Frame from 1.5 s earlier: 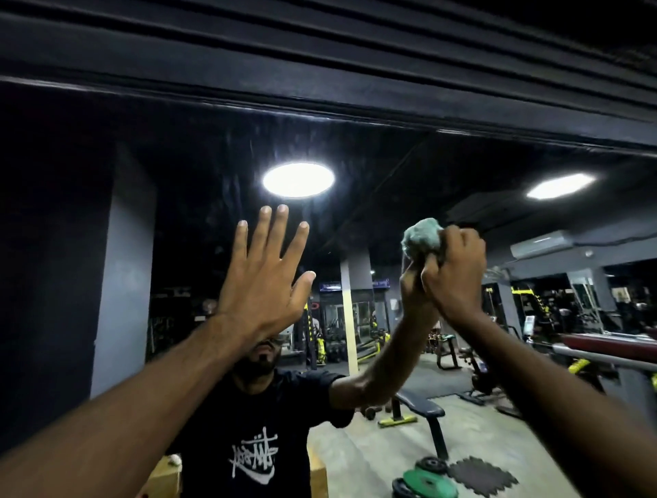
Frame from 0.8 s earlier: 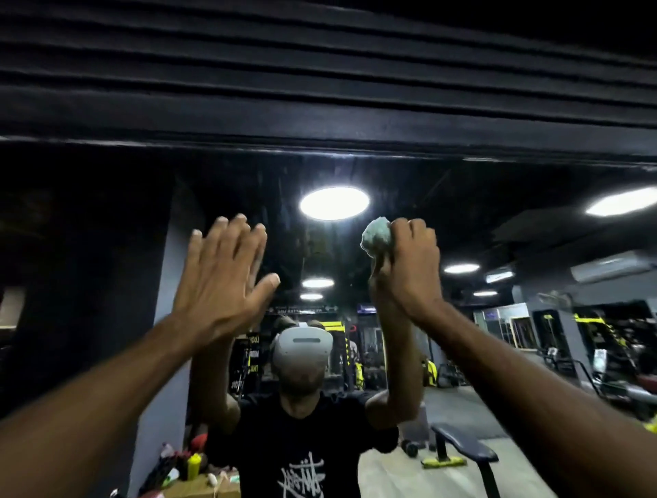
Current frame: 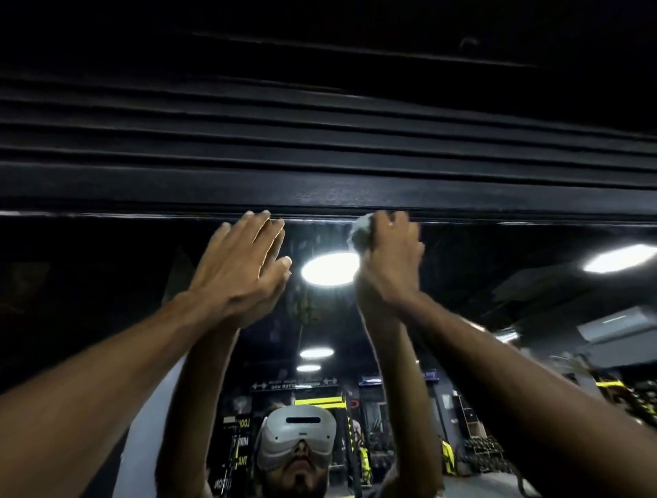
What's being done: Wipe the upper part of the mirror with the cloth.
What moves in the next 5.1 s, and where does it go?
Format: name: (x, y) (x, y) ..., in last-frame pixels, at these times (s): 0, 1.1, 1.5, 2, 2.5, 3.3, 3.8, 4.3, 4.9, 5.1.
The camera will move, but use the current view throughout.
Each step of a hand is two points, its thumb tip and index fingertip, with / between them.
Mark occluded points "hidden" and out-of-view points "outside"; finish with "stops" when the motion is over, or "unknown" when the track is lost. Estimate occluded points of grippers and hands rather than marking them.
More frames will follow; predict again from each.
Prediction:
light green cloth: (362, 233) (299, 330) (309, 431) (405, 403) (264, 416) (262, 261) (228, 239) (206, 241) (163, 326) (233, 282)
left hand: (285, 258)/(278, 217) (260, 311)/(256, 261) (248, 390)/(247, 323) outside/(236, 402) (174, 385)/(178, 318) (145, 273)/(157, 225) (129, 261)/(137, 216) (118, 269)/(133, 219) (104, 312)/(126, 257) (90, 340)/(117, 280)
right hand: (365, 243)/(369, 226) (297, 350)/(307, 332) (325, 473)/(317, 434) (402, 439)/(412, 409) (280, 458)/(271, 425) (262, 261)/(281, 258) (223, 245)/(235, 229) (207, 250)/(222, 234) (167, 350)/(174, 329) (239, 305)/(248, 291)

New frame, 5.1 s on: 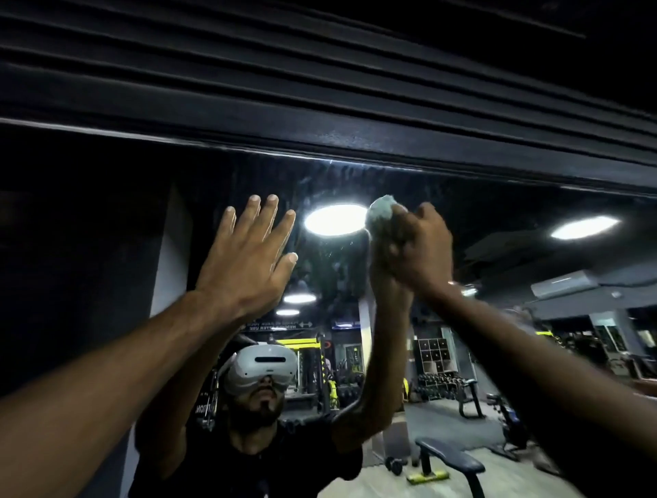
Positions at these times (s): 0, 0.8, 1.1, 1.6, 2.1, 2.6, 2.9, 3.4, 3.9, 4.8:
light green cloth: (384, 217) (407, 254) (409, 252) (396, 272) (364, 268) (353, 359) (327, 342) (334, 219) (265, 202) (340, 162)
left hand: (292, 254)/(288, 208) (318, 321)/(306, 265) (327, 308)/(317, 253) (345, 272)/(336, 221) (300, 308)/(293, 254) (286, 365)/(276, 301) (261, 359)/(260, 296) (212, 258)/(208, 204) (205, 205)/(208, 157) (198, 193)/(199, 148)
right hand: (392, 235)/(395, 225) (406, 278)/(407, 255) (413, 272)/(419, 259) (413, 293)/(407, 271) (374, 295)/(365, 267) (354, 398)/(355, 365) (320, 380)/(318, 346) (344, 238)/(337, 212) (263, 212)/(270, 190) (328, 168)/(338, 163)

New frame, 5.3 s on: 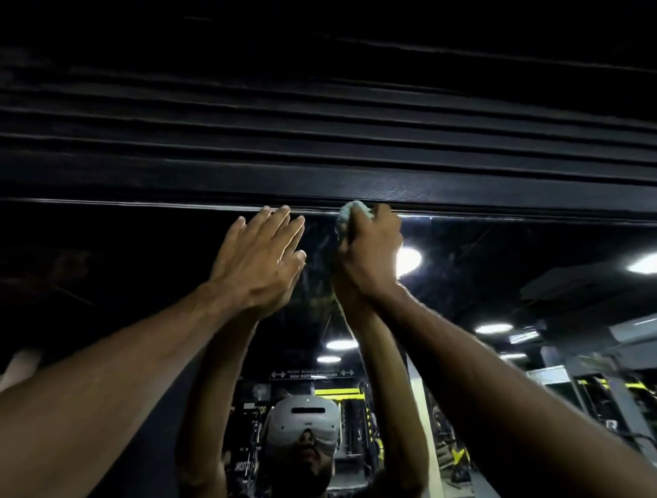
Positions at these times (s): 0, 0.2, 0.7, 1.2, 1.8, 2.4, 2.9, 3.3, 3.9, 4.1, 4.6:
light green cloth: (353, 219) (399, 218) (371, 231) (344, 308) (434, 293) (380, 427) (418, 271) (441, 237) (316, 225) (288, 256) (267, 342)
left hand: (300, 251)/(297, 212) (294, 251)/(288, 211) (265, 265)/(260, 220) (289, 308)/(294, 256) (326, 356)/(315, 291) (312, 429)/(302, 358) (297, 327)/(294, 265) (311, 295)/(301, 240) (233, 252)/(239, 212) (233, 268)/(235, 224) (212, 318)/(220, 263)
right hand: (344, 231)/(353, 213) (398, 228)/(401, 218) (375, 247)/(378, 228) (356, 331)/(351, 317) (434, 319)/(440, 292) (402, 466)/(392, 431) (428, 295)/(429, 268) (445, 248)/(460, 230) (321, 235)/(329, 221) (287, 279)/(291, 258) (269, 375)/(266, 354)

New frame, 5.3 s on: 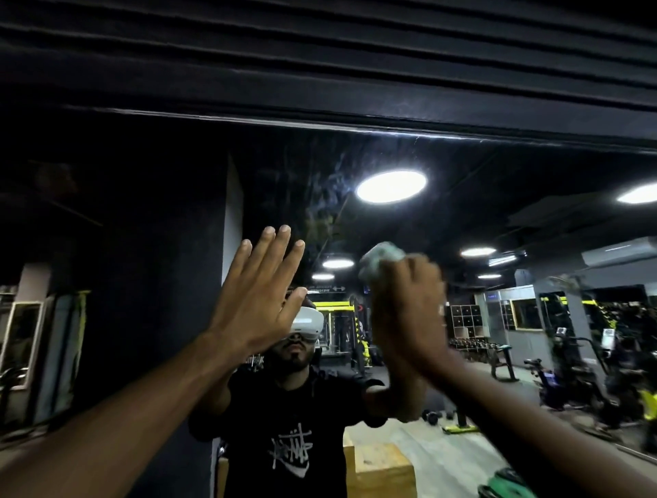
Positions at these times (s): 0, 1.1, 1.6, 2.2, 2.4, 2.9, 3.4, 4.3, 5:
light green cloth: (381, 263) (333, 140) (279, 153) (268, 173) (312, 179) (316, 239) (294, 304) (286, 151) (271, 129)
left hand: (302, 287)/(295, 240) (245, 184)/(245, 140) (218, 166)/(224, 124) (218, 187)/(223, 145) (216, 206)/(222, 162) (225, 270)/(225, 223) (213, 302)/(215, 251) (171, 205)/(178, 160) (127, 156)/(140, 114)
right hand: (383, 290)/(384, 271) (327, 156)/(340, 133) (283, 173)/(290, 151) (265, 194)/(269, 168) (316, 198)/(323, 188) (322, 263)/(326, 250) (298, 331)/(298, 314) (291, 169)/(294, 147) (269, 144)/(278, 118)

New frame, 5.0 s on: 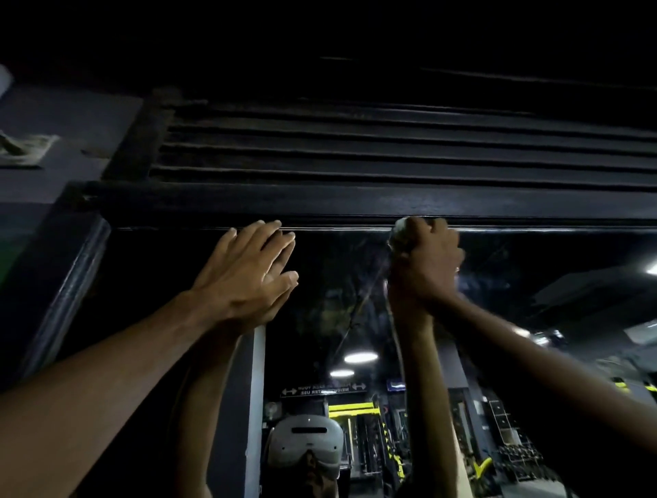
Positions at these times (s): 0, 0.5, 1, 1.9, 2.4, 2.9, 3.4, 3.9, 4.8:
light green cloth: (401, 234) (363, 280) (367, 349) (467, 387) (354, 376) (298, 315) (320, 232) (322, 245) (282, 272)
left hand: (293, 270)/(289, 230) (295, 298)/(288, 250) (310, 347)/(302, 292) (321, 472)/(306, 390) (256, 396)/(255, 327) (247, 304)/(246, 256) (208, 274)/(204, 232) (231, 292)/(237, 245) (182, 327)/(189, 273)
right hand: (399, 248)/(408, 224) (366, 300)/(363, 273) (376, 372)/(366, 343) (475, 414)/(475, 390) (359, 417)/(353, 389) (303, 337)/(308, 321) (316, 243)/(328, 226) (323, 270)/(330, 240) (279, 289)/(293, 267)

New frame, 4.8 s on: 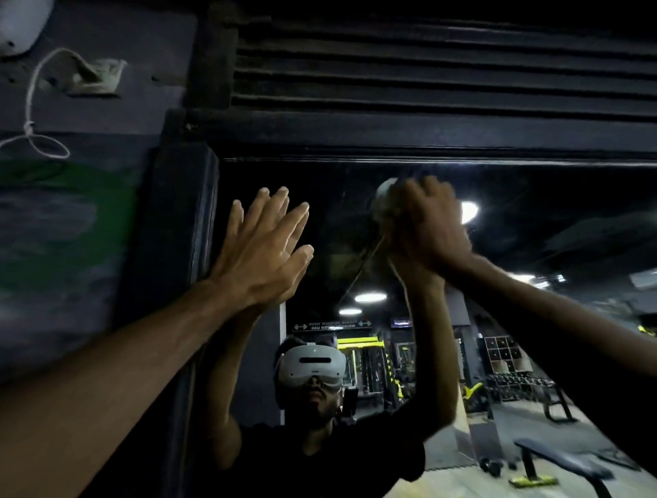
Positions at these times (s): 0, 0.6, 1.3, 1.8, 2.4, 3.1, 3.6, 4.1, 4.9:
light green cloth: (388, 201) (376, 334) (312, 307) (302, 205) (252, 184) (222, 231) (382, 174) (356, 173) (315, 181)
left hand: (308, 249)/(302, 201) (313, 334)/(308, 274) (242, 313)/(253, 270) (219, 216)/(223, 173) (196, 186)/(202, 148) (191, 201)/(202, 161) (212, 220)/(223, 171) (305, 232)/(313, 191) (202, 233)/(215, 188)
right hand: (388, 217)/(397, 197) (384, 369)/(379, 338) (327, 345)/(313, 308) (307, 222)/(313, 196) (253, 209)/(253, 178) (218, 262)/(214, 228) (377, 183)/(392, 162) (355, 187)/(364, 161) (318, 191)/(319, 169)

